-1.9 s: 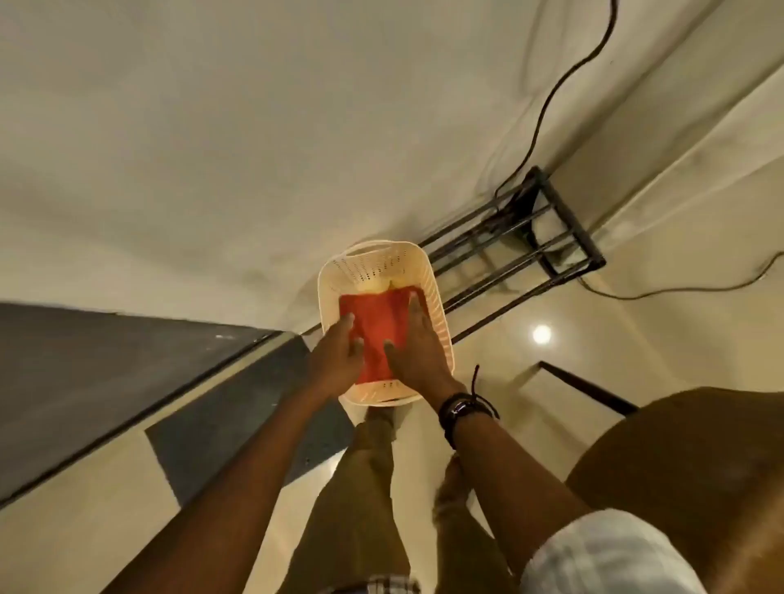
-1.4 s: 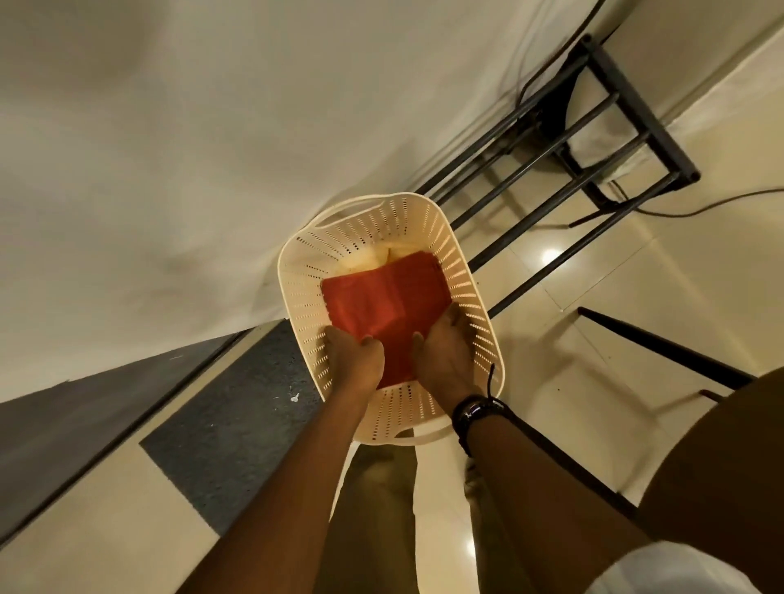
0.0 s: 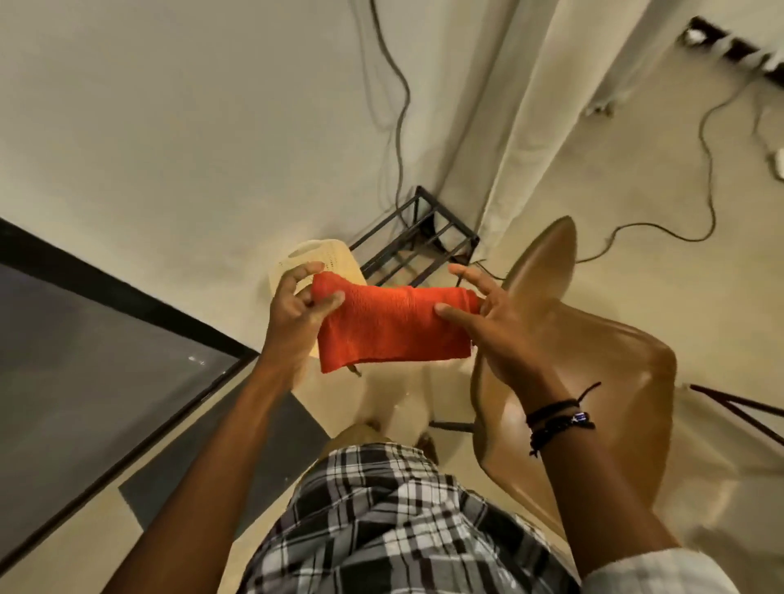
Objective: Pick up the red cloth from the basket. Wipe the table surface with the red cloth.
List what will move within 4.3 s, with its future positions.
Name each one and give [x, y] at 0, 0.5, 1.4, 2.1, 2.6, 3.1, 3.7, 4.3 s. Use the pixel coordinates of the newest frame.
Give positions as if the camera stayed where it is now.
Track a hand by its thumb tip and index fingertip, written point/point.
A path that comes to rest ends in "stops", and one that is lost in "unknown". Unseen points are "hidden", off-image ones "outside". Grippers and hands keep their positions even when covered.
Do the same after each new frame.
red cloth: [394, 323] [514, 412] outside outside outside outside outside outside
left hand: [340, 291]/[323, 264] [469, 394]/[469, 369] outside outside outside outside outside outside
right hand: [434, 308]/[452, 263] [537, 442]/[557, 448] outside outside outside outside outside outside

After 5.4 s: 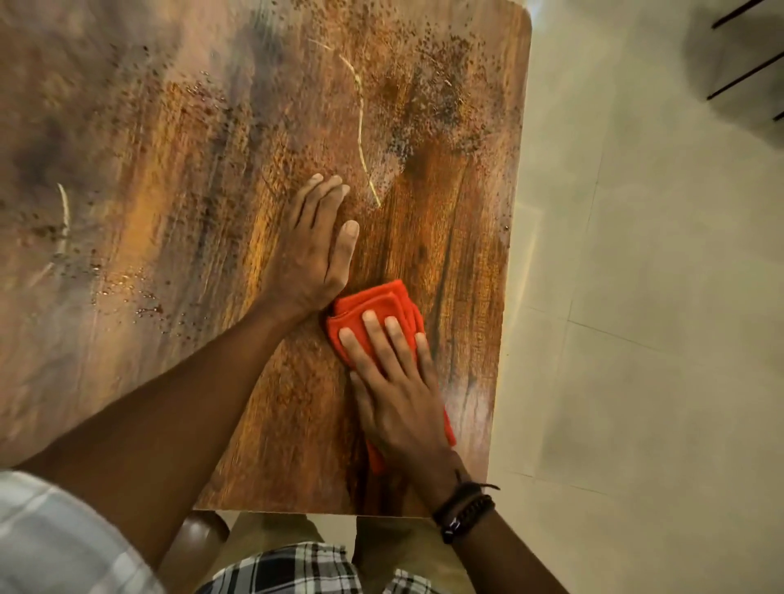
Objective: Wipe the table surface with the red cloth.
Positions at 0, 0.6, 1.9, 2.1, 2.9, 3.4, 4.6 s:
red cloth: [388, 367] [383, 363] [500, 134] [500, 105] [445, 120] [408, 214] [454, 21]
left hand: [347, 217]/[340, 187] [347, 219]/[344, 197] [363, 170]/[343, 128] [362, 173]/[343, 132] [368, 167]/[344, 133] [371, 163]/[344, 130] [362, 167]/[342, 138]
right hand: [357, 374]/[355, 328] [351, 357]/[360, 311] [481, 112]/[493, 82] [479, 88]/[491, 55] [421, 107]/[425, 70] [385, 208]/[380, 166] outside

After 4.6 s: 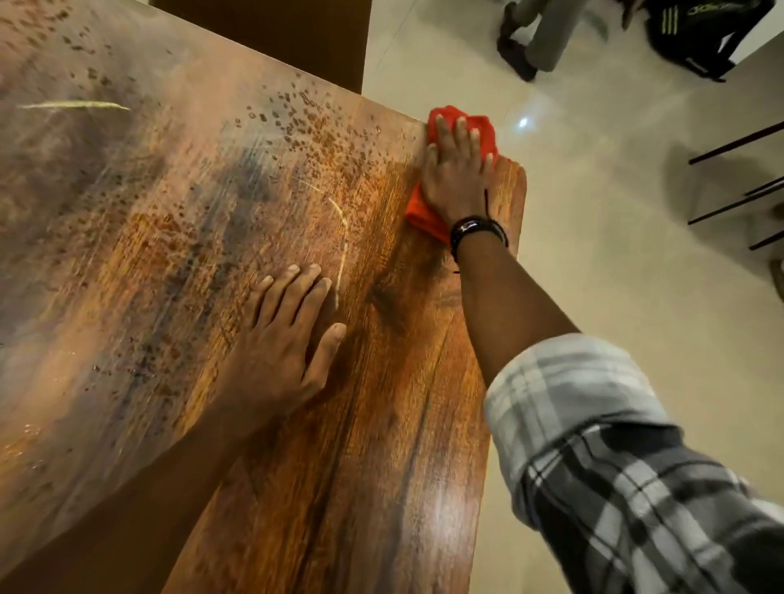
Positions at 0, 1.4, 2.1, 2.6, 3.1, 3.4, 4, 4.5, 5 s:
red cloth: [453, 173] [384, 281] [331, 593] [363, 485] [319, 579] [296, 523] outside outside [297, 517]
left hand: [336, 326]/[321, 283] [319, 316]/[318, 276] [316, 355]/[320, 320] [205, 571]/[217, 497] [205, 565]/[216, 495] [186, 577]/[192, 499] [196, 580]/[205, 497] [189, 573]/[208, 494] [176, 505]/[197, 444]
right hand: [435, 145]/[449, 117] [358, 258]/[370, 220] [295, 573]/[314, 504] [330, 472]/[354, 415] [281, 561]/[306, 495] [259, 516]/[282, 457] outside/[403, 561] outside/[250, 593] [259, 504]/[295, 447]

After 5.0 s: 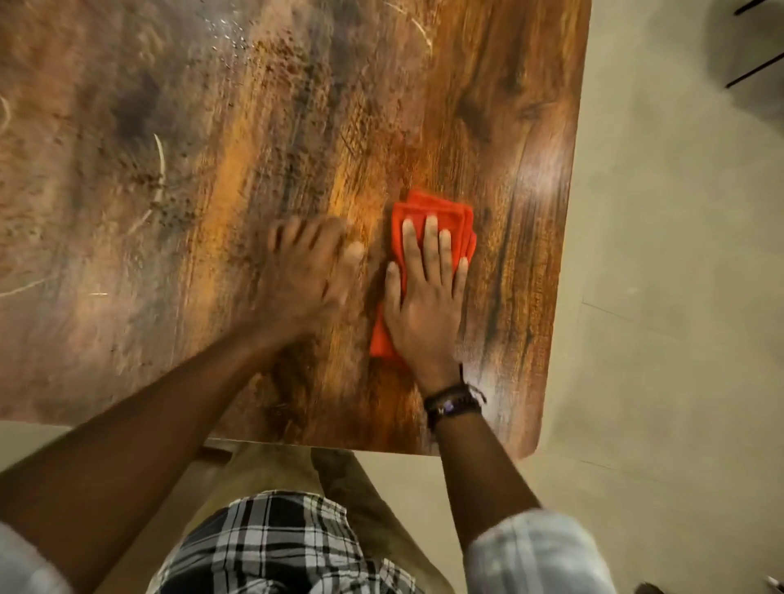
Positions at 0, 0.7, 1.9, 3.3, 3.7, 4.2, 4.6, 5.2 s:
red cloth: [425, 274] [440, 86] [433, 18] [412, 40] [384, 206] [389, 130] [352, 281] [372, 218]
left hand: [354, 244]/[346, 221] [350, 104]/[338, 73] [347, 110]/[336, 77] [344, 117]/[340, 78] [318, 134]/[319, 111] [269, 267]/[271, 223] [267, 269]/[269, 224] [260, 268]/[265, 225]
right hand: [397, 266]/[416, 226] [414, 61]/[434, 28] outside [388, 18]/outside [356, 199]/[367, 152] [360, 108]/[375, 66] [322, 271]/[336, 224] [342, 204]/[362, 161]

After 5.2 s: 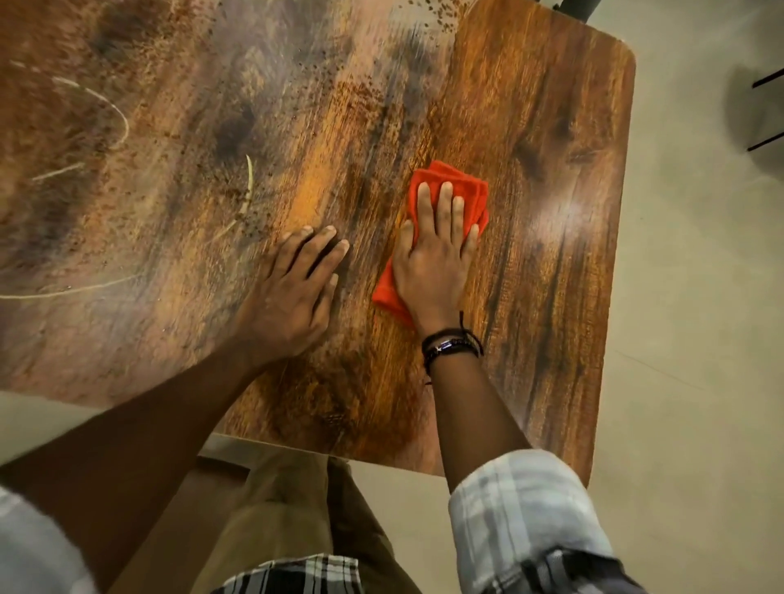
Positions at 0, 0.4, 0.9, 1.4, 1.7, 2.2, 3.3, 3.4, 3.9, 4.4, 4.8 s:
red cloth: [435, 242] [453, 423] [438, 382] [393, 259] [382, 302] [410, 203] [424, 109] [409, 140] [479, 56] [422, 94] [445, 11]
left hand: [330, 280]/[337, 242] [331, 282]/[341, 242] [326, 288]/[340, 242] [323, 286]/[337, 241] [323, 249]/[328, 221] [335, 148]/[329, 115] [335, 151]/[330, 116] [339, 135]/[331, 119] [344, 116]/[336, 79] stops
right hand: [409, 227]/[430, 190] [430, 413]/[448, 369] [415, 367]/[446, 329] [369, 242]/[391, 204] [356, 291]/[378, 248] [386, 182]/[411, 148] [399, 85]/[421, 56] [385, 122]/[402, 89] [461, 22]/outside [400, 82]/[408, 42] outside

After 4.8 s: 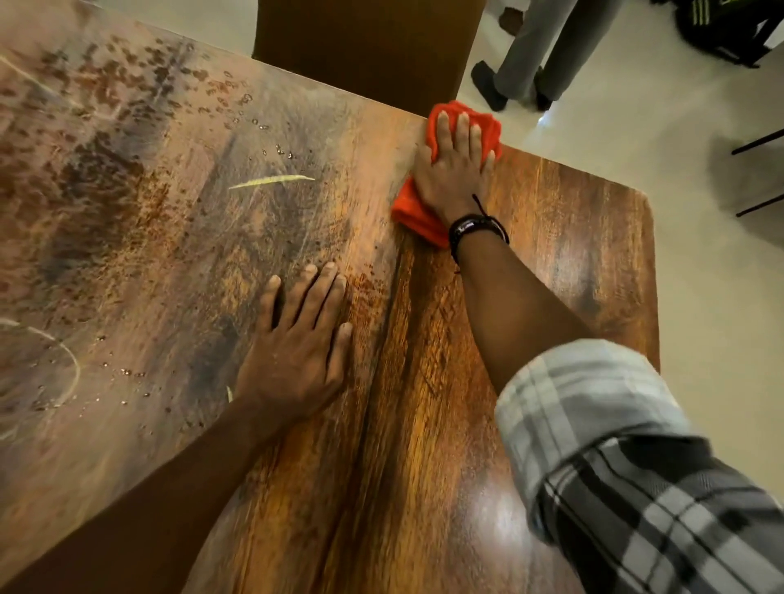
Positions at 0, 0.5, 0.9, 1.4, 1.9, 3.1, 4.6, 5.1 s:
red cloth: [448, 174] [431, 327] [431, 175] [401, 393] [397, 390] [390, 362] outside outside
left hand: [343, 325]/[335, 279] [343, 325]/[334, 281] [341, 324]/[336, 278] [340, 327]/[334, 277] [338, 329]/[335, 280] [338, 329]/[338, 282] [171, 560]/[207, 483] [152, 542]/[186, 469]
right hand: [428, 144]/[451, 115] [405, 314]/[419, 263] [407, 153]/[427, 121] [374, 379]/[392, 322] [367, 381]/[390, 326] [364, 347]/[386, 296] outside outside

